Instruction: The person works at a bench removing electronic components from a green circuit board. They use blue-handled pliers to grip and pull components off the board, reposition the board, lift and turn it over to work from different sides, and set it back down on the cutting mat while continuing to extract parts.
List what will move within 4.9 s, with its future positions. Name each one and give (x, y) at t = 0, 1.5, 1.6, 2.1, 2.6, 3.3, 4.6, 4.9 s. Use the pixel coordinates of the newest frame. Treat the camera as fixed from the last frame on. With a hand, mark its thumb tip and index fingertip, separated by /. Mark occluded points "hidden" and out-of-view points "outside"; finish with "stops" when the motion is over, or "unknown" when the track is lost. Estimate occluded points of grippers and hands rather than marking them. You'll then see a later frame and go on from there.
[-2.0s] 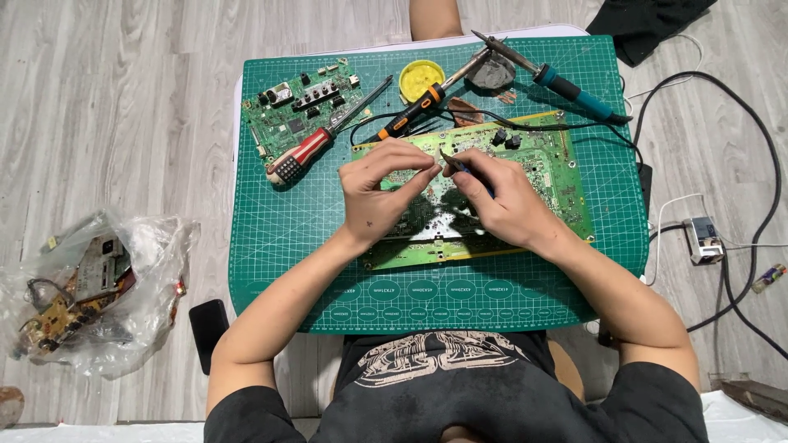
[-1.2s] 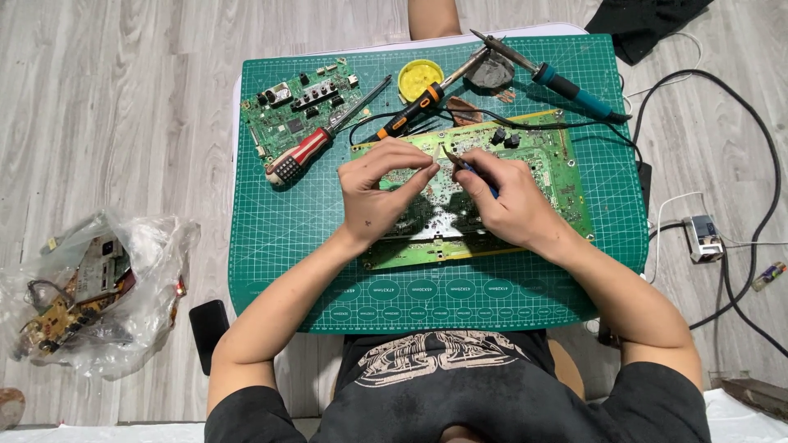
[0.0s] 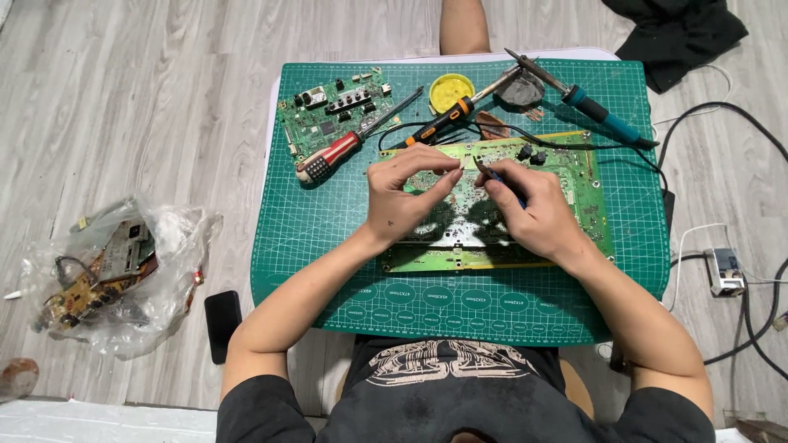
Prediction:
left hand: (460, 172)/(462, 165) (444, 161)/(455, 157) (448, 161)/(456, 158) (457, 163)/(461, 157) (464, 176)/(467, 169) stops

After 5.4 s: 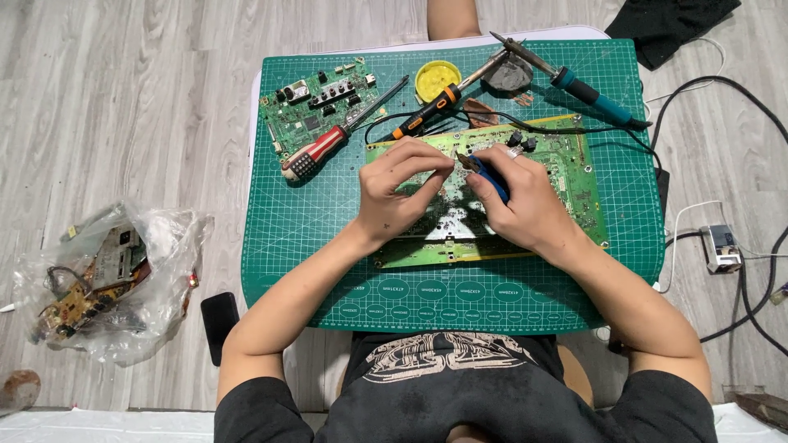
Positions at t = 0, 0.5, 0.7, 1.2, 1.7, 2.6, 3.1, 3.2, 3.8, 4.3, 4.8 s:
left hand: (447, 165)/(455, 166) (448, 167)/(456, 166) (448, 167)/(456, 164) (447, 168)/(455, 165) (447, 168)/(457, 166) (448, 169)/(458, 168) (446, 167)/(455, 169) (446, 168)/(455, 170) (432, 154)/(432, 121) (441, 161)/(439, 139) (446, 167)/(448, 160)

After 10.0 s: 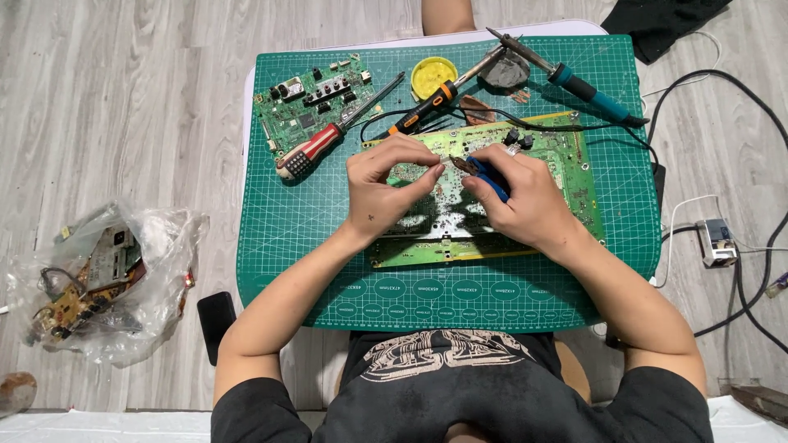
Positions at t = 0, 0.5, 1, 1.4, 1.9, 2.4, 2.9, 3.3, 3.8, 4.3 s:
blue-handled cutting pliers: (483, 172) (482, 173) (483, 173) (482, 171) (501, 159) (495, 163) (495, 165) (489, 175) (502, 181) (500, 182)
left hand: (442, 165)/(441, 160) (439, 165)/(439, 162) (433, 154)/(428, 143) (445, 166)/(440, 158) (436, 152)/(427, 145) (432, 152)/(426, 144) (433, 153)/(427, 146) (433, 155)/(427, 147) stops
right hand: (466, 177)/(467, 166) (466, 175)/(467, 171) (463, 176)/(469, 173) (466, 171)/(462, 163) (479, 178)/(493, 182) (478, 181)/(491, 171) (472, 175)/(483, 168) (467, 208)/(461, 168) (470, 203)/(471, 200) (474, 203)/(472, 200)

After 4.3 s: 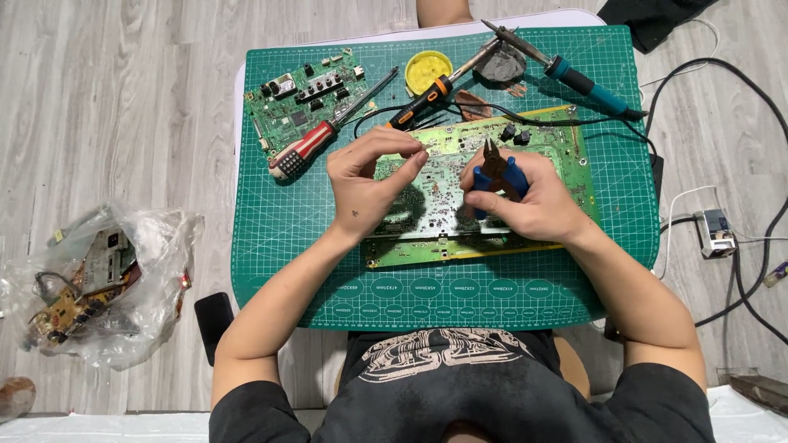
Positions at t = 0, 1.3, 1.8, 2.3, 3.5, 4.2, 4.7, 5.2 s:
blue-handled cutting pliers: (496, 176) (489, 170) (493, 166) (500, 156) (474, 163) (464, 159) (468, 158) (474, 162)
left hand: (426, 153)/(421, 147) (430, 148)/(430, 142) (432, 152)/(435, 148) (433, 153)/(436, 150) (398, 133)/(404, 125) (465, 194)/(465, 162) (470, 198)/(475, 164) (472, 204)/(477, 166)
right hand: (469, 197)/(467, 195) (473, 193)/(460, 186) (473, 187)/(471, 188) (477, 177)/(472, 171) (473, 185)/(467, 180) (480, 155)/(482, 150) (480, 147)/(488, 141) (487, 146)/(491, 144)

